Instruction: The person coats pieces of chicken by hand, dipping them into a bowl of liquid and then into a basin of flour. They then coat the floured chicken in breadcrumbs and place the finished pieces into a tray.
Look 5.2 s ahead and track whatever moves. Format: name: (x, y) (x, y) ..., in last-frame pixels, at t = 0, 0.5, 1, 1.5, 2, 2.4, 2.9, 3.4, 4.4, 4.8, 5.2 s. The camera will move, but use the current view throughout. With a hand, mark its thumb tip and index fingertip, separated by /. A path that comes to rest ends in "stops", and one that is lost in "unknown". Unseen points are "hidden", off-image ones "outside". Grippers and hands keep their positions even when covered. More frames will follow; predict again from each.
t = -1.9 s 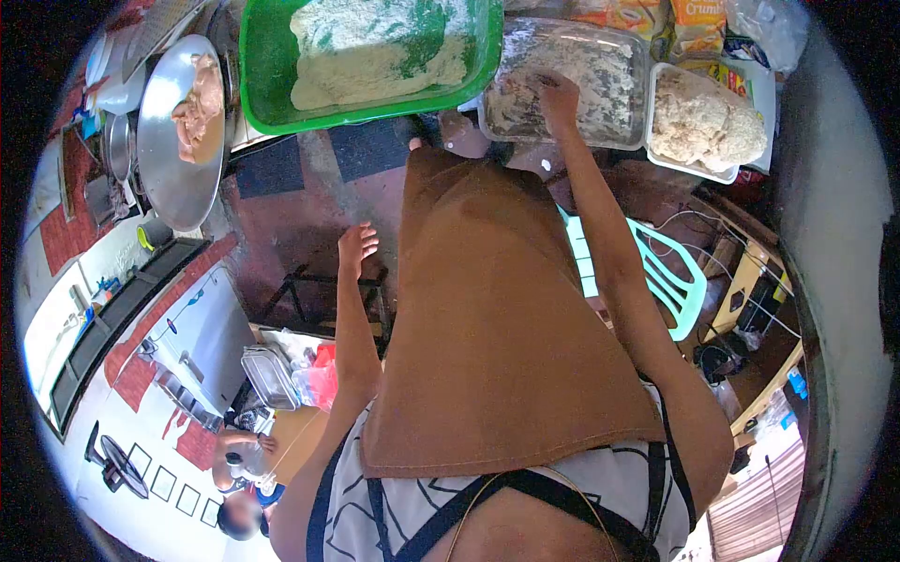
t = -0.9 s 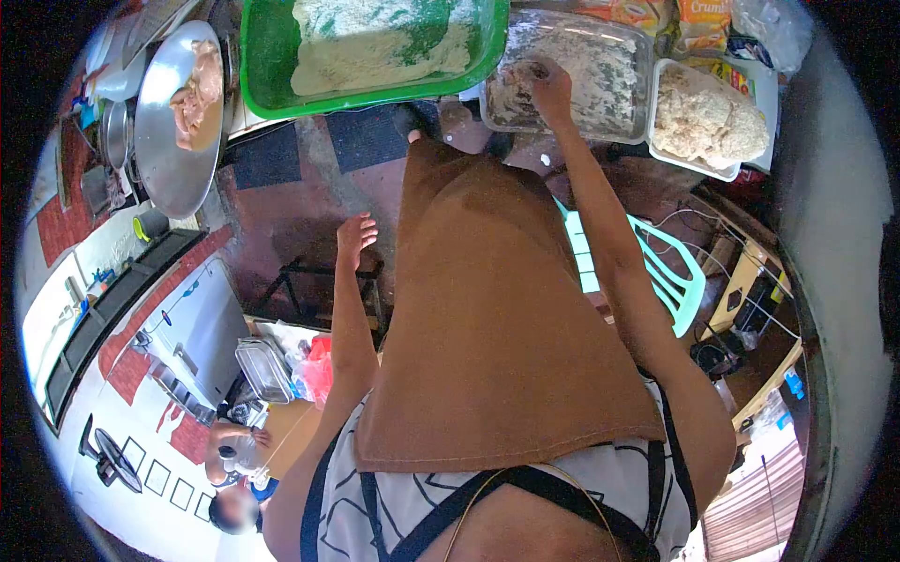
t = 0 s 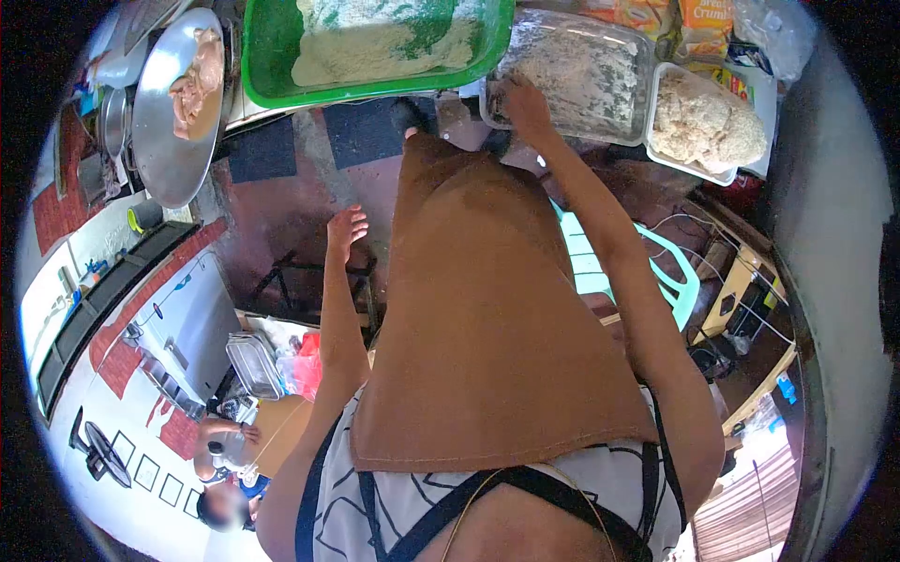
crumb-coated chicken piece: (564, 66) (564, 66) (564, 66) (564, 66) (564, 66) (565, 59) (565, 58) (570, 72) (580, 83) stops
left hand: (351, 209)/(359, 206) (354, 207)/(360, 205) (359, 199)/(367, 199) (359, 205)/(366, 205) (340, 172)/(348, 172) (371, 200)/(378, 198) (396, 222)/(403, 221) stops
right hand: (510, 102)/(505, 84) (532, 80)/(534, 66) (533, 69)/(537, 62) (537, 59)/(546, 65) (538, 69)/(550, 68) (549, 59)/(559, 59) (536, 77)/(538, 58) (557, 95)/(558, 65) (583, 68)/(595, 44) (503, 99)/(502, 71) (527, 99)/(522, 94)

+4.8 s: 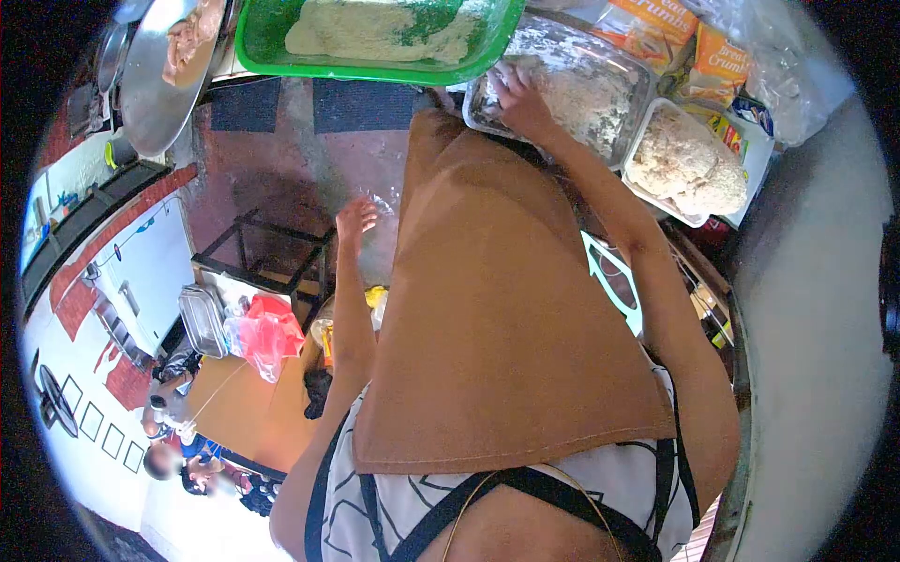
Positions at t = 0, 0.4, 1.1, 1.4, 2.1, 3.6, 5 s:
right hand: (490, 102)/(495, 74) (514, 105)/(510, 99) (554, 86)/(554, 74) (553, 92)/(560, 78) (492, 105)/(489, 92) (559, 113)/(574, 110) (536, 93)/(548, 69)

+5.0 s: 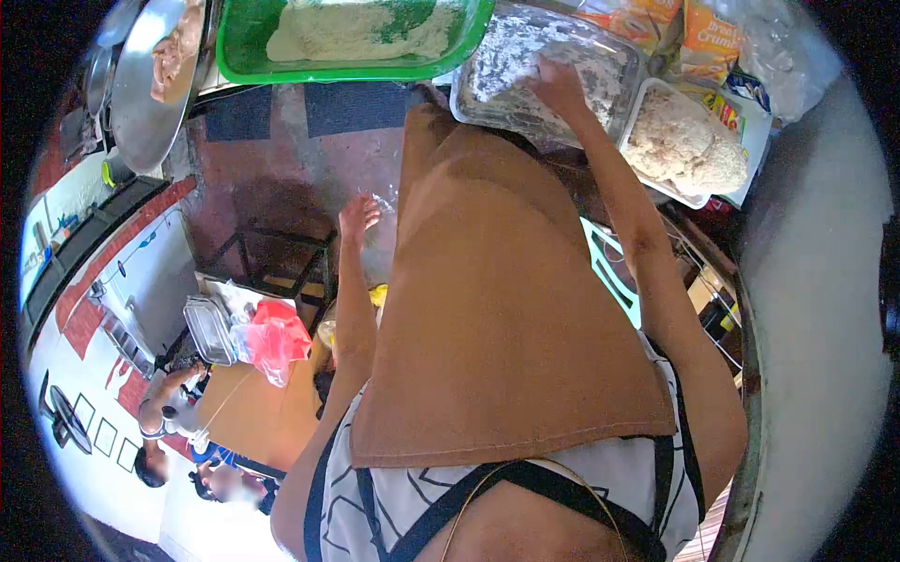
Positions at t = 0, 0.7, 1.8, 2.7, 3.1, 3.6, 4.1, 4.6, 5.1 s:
left hand: (363, 198)/(369, 196) (367, 195)/(374, 193) (355, 192)/(362, 190) (345, 181)/(350, 180) (346, 181)/(351, 180) (351, 182)/(355, 182) (357, 184)/(360, 183) stops
right hand: (523, 80)/(534, 56) (561, 59)/(558, 44) (485, 62)/(492, 42) (562, 78)/(566, 75) (573, 91)/(576, 74) (566, 87)/(572, 78) (567, 84)/(574, 82) (501, 102)/(512, 74) (501, 81)/(503, 71)

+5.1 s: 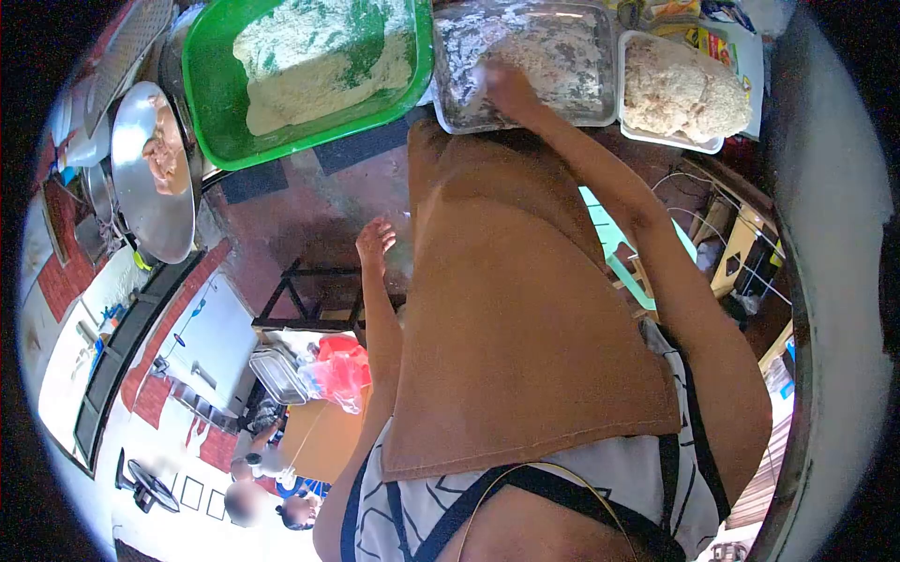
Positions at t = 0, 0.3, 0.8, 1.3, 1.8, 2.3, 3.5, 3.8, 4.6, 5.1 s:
left hand: (377, 222)/(382, 219) (376, 212)/(381, 209) (385, 219)/(391, 215) (397, 227)/(404, 222) (381, 214)/(388, 210) (368, 162)/(374, 159) (444, 184)/(453, 179) (478, 191)/(486, 183) (446, 175)/(449, 171) (452, 158)/(449, 158)
right hand: (479, 83)/(477, 72) (515, 42)/(520, 33) (482, 87)/(471, 62) (457, 104)/(452, 88) (504, 38)/(506, 32) (471, 97)/(481, 79) (478, 77)/(485, 70) (480, 88)/(490, 81) (457, 73)/(464, 61) (527, 82)/(540, 73)

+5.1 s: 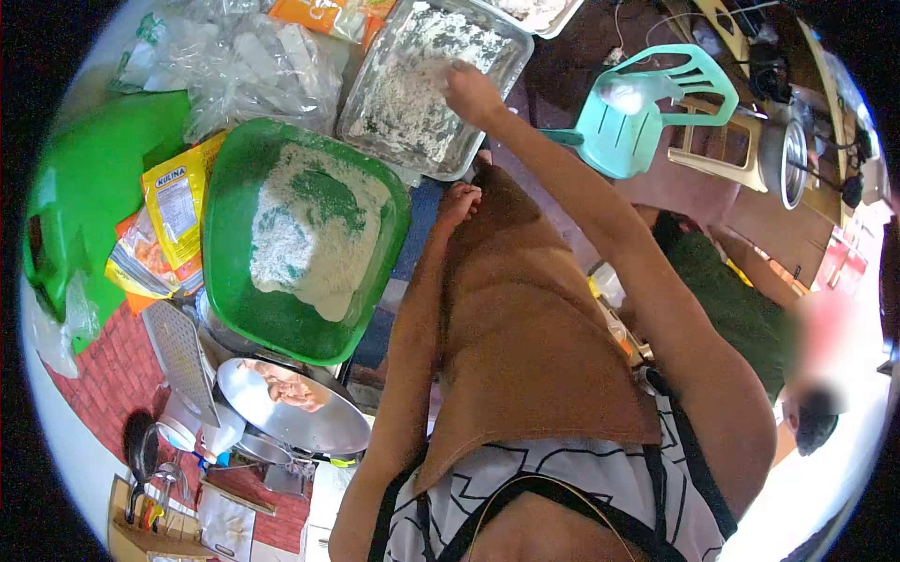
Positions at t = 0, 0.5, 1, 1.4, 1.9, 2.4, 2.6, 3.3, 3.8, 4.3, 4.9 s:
left hand: (481, 191)/(479, 193) (459, 195)/(460, 199) (415, 229)/(420, 222) (413, 250)/(419, 245) (406, 243)/(410, 236) (406, 258)/(413, 251) (407, 260)/(411, 254) (407, 272)/(409, 264) (408, 282)/(410, 274) (400, 270)/(404, 261) (401, 271)/(406, 266)
right hand: (451, 92)/(448, 77) (410, 138)/(403, 127) (407, 130)/(405, 126) (438, 108)/(445, 105) (462, 77)/(458, 72) (463, 73)/(464, 67) (461, 67)/(466, 64) (444, 145)/(419, 137) (396, 130)/(378, 123) (444, 74)/(450, 68) (412, 141)/(385, 133)

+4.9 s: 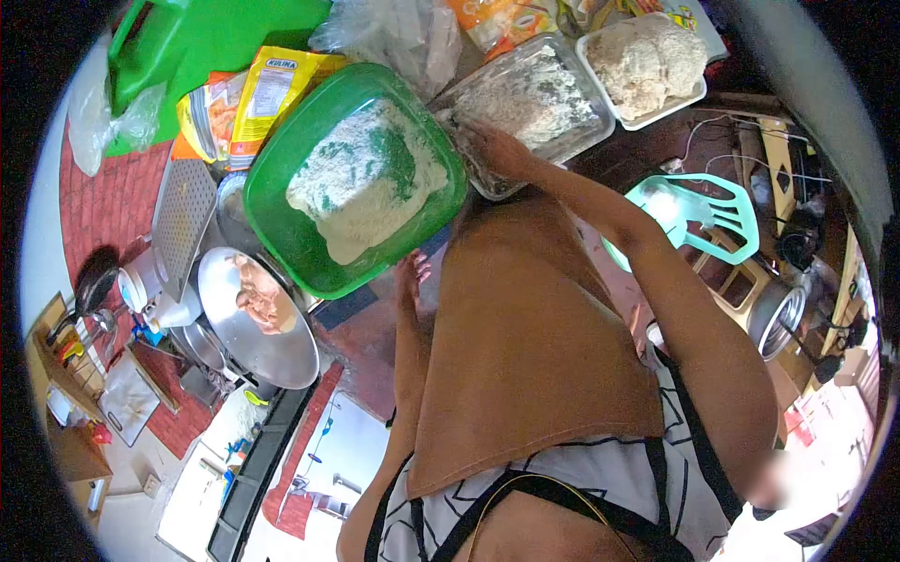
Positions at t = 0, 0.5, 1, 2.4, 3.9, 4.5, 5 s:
left hand: (411, 253)/(416, 250) (415, 270)/(420, 266) (408, 254)/(412, 249) (416, 255)/(422, 251) (418, 252)/(422, 247) (419, 266)/(423, 260) (424, 287)/(430, 281)
right hand: (481, 154)/(465, 136) (471, 151)/(466, 139) (514, 138)/(514, 133) (513, 136)/(513, 112) (543, 124)/(548, 107) (491, 145)/(477, 119) (498, 135)/(489, 112)

